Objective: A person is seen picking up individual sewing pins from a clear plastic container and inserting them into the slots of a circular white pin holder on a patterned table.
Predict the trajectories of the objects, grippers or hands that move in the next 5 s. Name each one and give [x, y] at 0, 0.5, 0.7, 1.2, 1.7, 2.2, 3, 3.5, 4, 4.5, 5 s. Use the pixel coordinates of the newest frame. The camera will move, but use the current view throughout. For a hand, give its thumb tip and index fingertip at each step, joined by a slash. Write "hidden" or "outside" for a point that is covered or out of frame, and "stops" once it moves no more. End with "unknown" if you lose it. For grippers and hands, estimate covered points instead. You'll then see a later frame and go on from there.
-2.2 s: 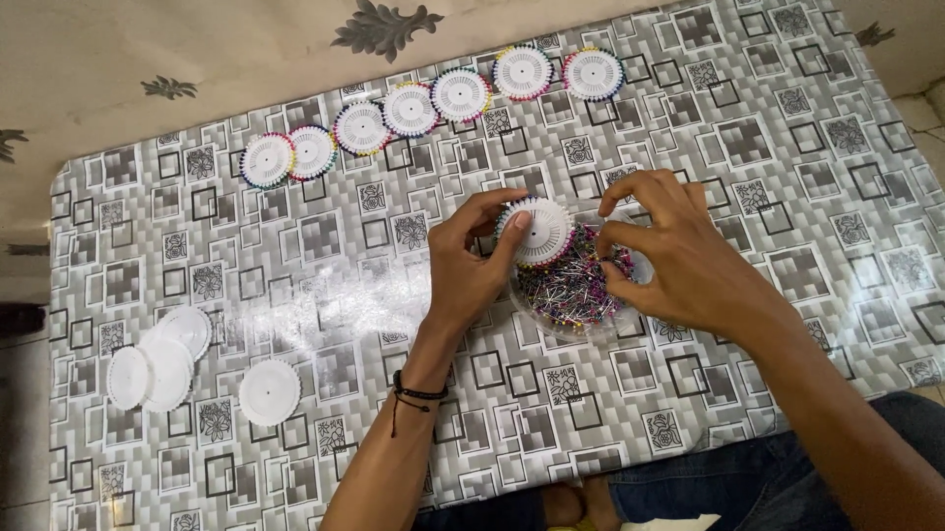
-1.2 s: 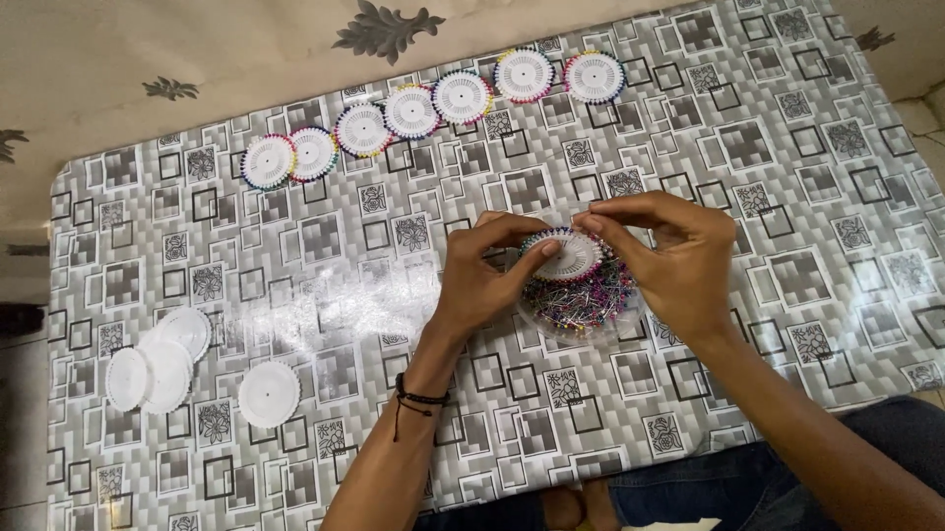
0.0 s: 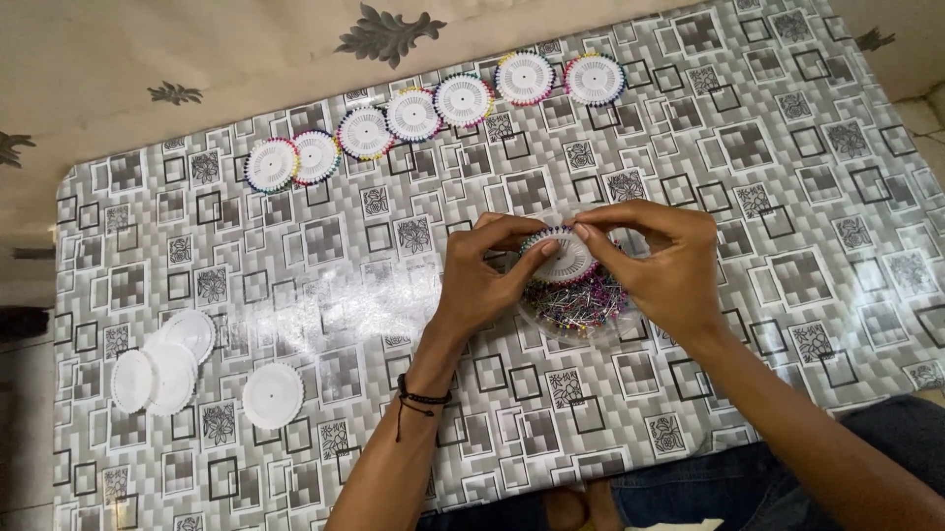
white circular pin holder: [558, 255] [558, 254] [557, 250] [558, 254] [527, 222] [515, 217] [516, 218] [522, 227] [555, 255] stops
ball-head sewing pin: hidden hidden hidden hidden hidden hidden hidden [620, 242] [599, 235] [585, 231] [573, 229]
left hand: [552, 245]/[549, 232] [551, 244]/[549, 232] [551, 241]/[548, 227] [551, 248]/[549, 236] [510, 219]/[503, 207] [499, 210]/[487, 196] [504, 212]/[493, 198] [511, 218]/[502, 205] [550, 250]/[548, 227] [551, 246]/[554, 233] [553, 245]/[555, 232]
right hand: [579, 233]/[573, 220] [581, 235]/[575, 225] [577, 234]/[571, 228] [584, 243]/[574, 232] [624, 212]/[623, 202] [640, 226]/[615, 211] [617, 276]/[618, 264] [625, 259]/[624, 245] [613, 238]/[607, 233] [601, 228]/[595, 235] [588, 227]/[581, 232]

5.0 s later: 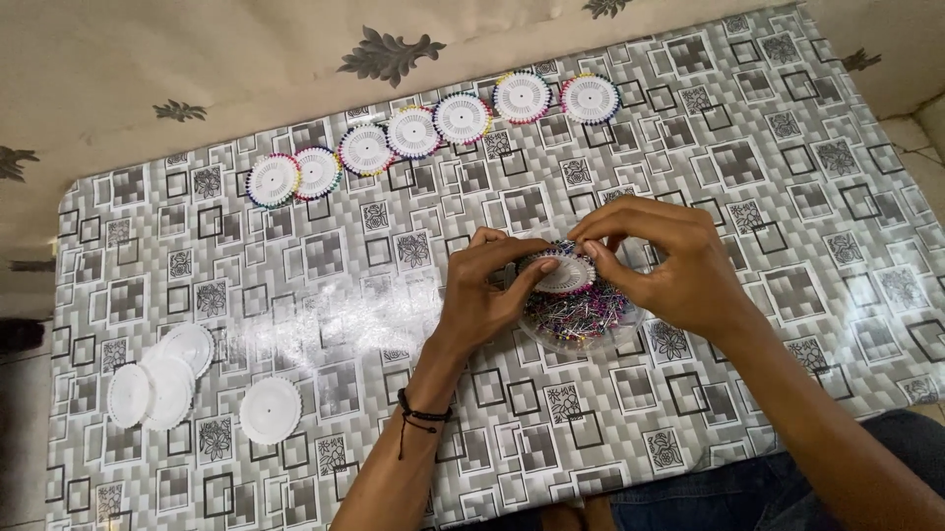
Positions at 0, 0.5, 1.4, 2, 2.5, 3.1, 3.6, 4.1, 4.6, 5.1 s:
white circular pin holder: [557, 273] [557, 273] [545, 257] [536, 248] [538, 250] [555, 271] [559, 275] stops
ball-head sewing pin: hidden hidden hidden hidden [621, 259] [586, 244] [587, 244] [577, 244] stops
left hand: [552, 260]/[554, 248] [552, 260]/[553, 249] [532, 246]/[531, 238] [525, 235]/[527, 208] [529, 236]/[524, 201] [547, 260]/[548, 233] [554, 263]/[556, 238] stops
right hand: [587, 243]/[579, 248] [577, 247]/[571, 253] [577, 253]/[563, 224] [619, 301]/[611, 259] [629, 272]/[625, 258] [610, 252]/[603, 235] [606, 254]/[598, 235] [591, 257]/[586, 234] [589, 256]/[582, 238] [597, 270]/[586, 247]

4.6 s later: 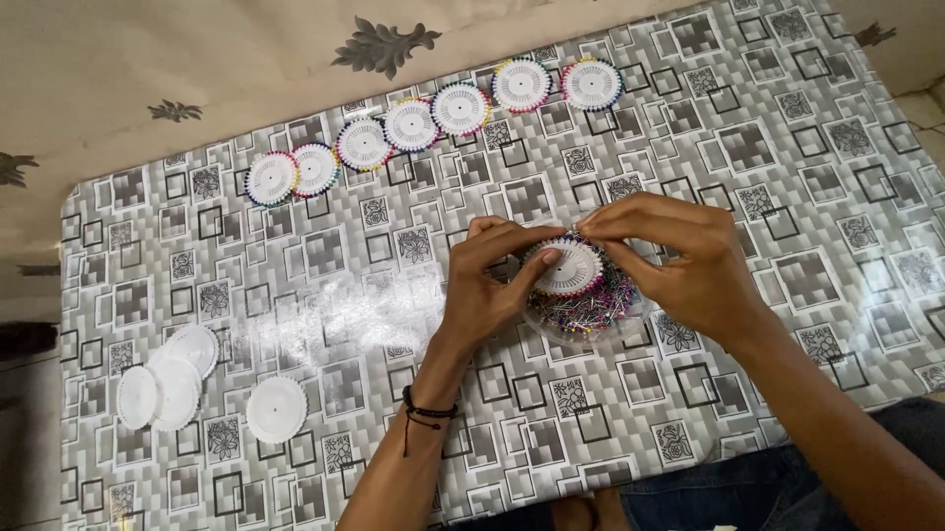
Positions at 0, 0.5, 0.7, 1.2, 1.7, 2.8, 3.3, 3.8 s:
white circular pin holder: [564, 267] [567, 270] [569, 272] [567, 269] [560, 257] [557, 264] [523, 237] [527, 242]
left hand: [557, 255]/[555, 229] [561, 257]/[560, 233] [561, 257]/[562, 235] [560, 255]/[559, 231] [549, 244]/[552, 217] [549, 247]/[558, 227] [504, 220]/[505, 196] [513, 225]/[514, 200]
right hand: [591, 248]/[583, 229] [600, 262]/[587, 239] [594, 260]/[586, 238] [590, 254]/[586, 234] [590, 253]/[583, 230] [578, 252]/[562, 235] [615, 292]/[611, 275] [611, 280]/[607, 251]

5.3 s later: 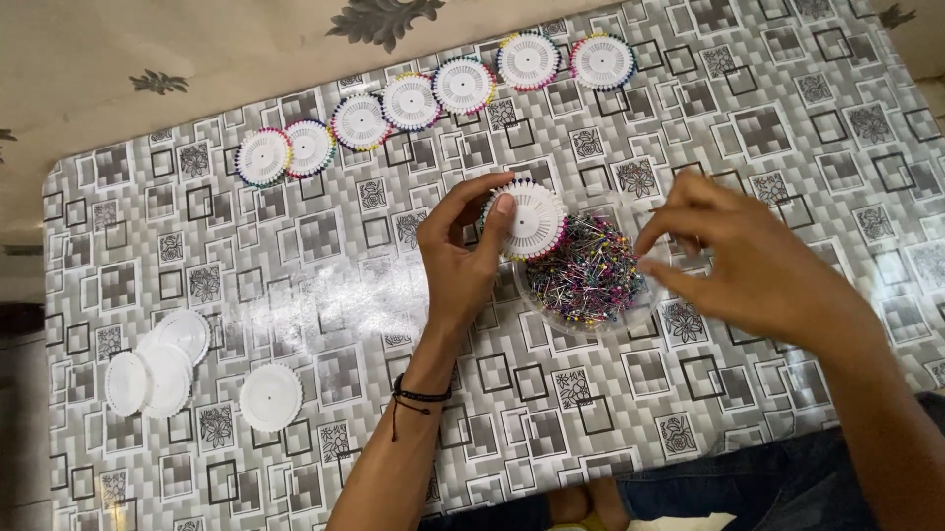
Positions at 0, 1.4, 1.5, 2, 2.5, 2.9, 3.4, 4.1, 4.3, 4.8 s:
white circular pin holder: [526, 220] [529, 222] [529, 221] [539, 228] [532, 222] [527, 219] [550, 232] [556, 239] [557, 242] [562, 244]
left hand: [509, 201]/[510, 178] [514, 202]/[513, 179] [514, 202]/[513, 178] [525, 210]/[525, 183] [516, 204]/[517, 183] [508, 201]/[510, 181] [538, 218]/[544, 188] [539, 225]/[549, 198] [541, 229]/[553, 201] [547, 231]/[556, 204]
right hand: [643, 272]/[639, 258] [605, 306]/[604, 291] [607, 303]/[607, 290] [614, 278]/[615, 268] [608, 284]/[606, 264] [600, 274]/[594, 258] [604, 266]/[609, 254] [621, 215]/[626, 195] [610, 214]/[616, 198] [610, 214]/[613, 194]

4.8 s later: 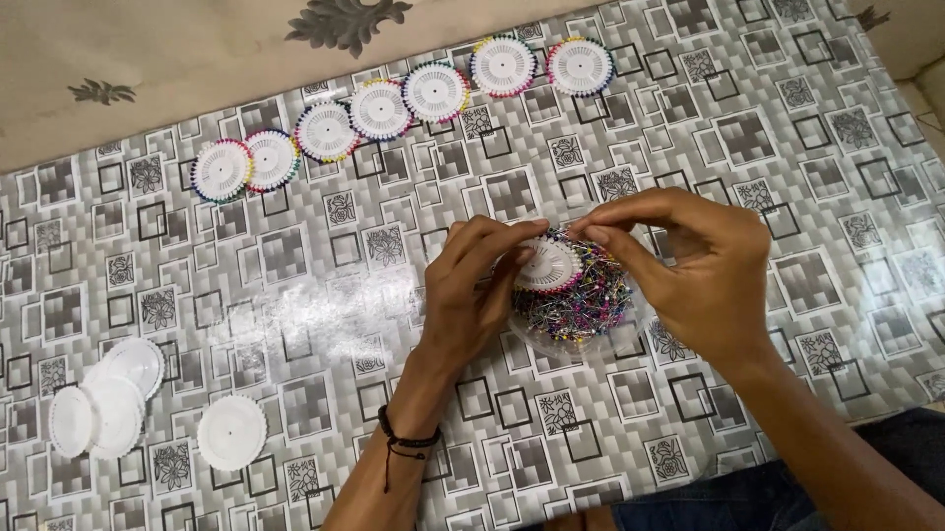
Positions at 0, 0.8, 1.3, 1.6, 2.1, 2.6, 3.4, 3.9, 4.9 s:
white circular pin holder: [543, 265] [541, 261] [499, 242] [505, 244] [493, 242] stops
left hand: [528, 250]/[536, 223] [526, 252]/[523, 223] [484, 226]/[489, 201] [491, 231]/[498, 201] [479, 227]/[488, 202] stops
right hand: [594, 234]/[596, 213] [609, 209]/[607, 193] [584, 262]/[578, 246] [615, 279]/[596, 249] [600, 299]/[560, 273] [588, 302]/[571, 279] [606, 284]/[601, 270] [595, 320]/[569, 292] [593, 304]/[602, 294]

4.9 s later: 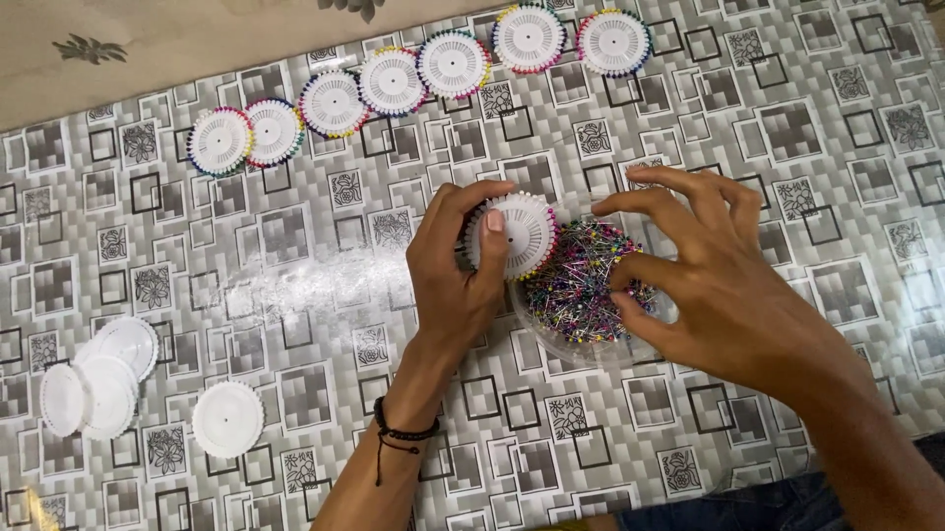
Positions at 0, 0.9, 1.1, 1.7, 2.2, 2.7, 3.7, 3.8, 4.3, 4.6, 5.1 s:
white circular pin holder: [511, 237] [509, 237] [510, 237] [511, 238] [512, 238] [513, 238] [514, 239] [523, 234] [559, 258] stops
ball-head sewing pin: hidden hidden hidden hidden hidden hidden hidden [616, 268] [597, 225] [585, 223] [577, 224]
left hand: [492, 216]/[507, 190] [493, 216]/[508, 190] [492, 215]/[507, 189] [496, 216]/[508, 189] [493, 216]/[508, 190] [494, 216]/[507, 190] [498, 218]/[509, 190] [506, 218]/[512, 187] [556, 244]/[552, 218] stops
right hand: [613, 306]/[624, 295] [592, 319]/[612, 288] [591, 322]/[607, 297] [589, 312]/[599, 289] [620, 288]/[625, 274] [613, 308]/[609, 281] [616, 298]/[613, 282] [624, 285]/[624, 272] [618, 221]/[622, 209] [609, 223]/[614, 203] [594, 235]/[601, 214]

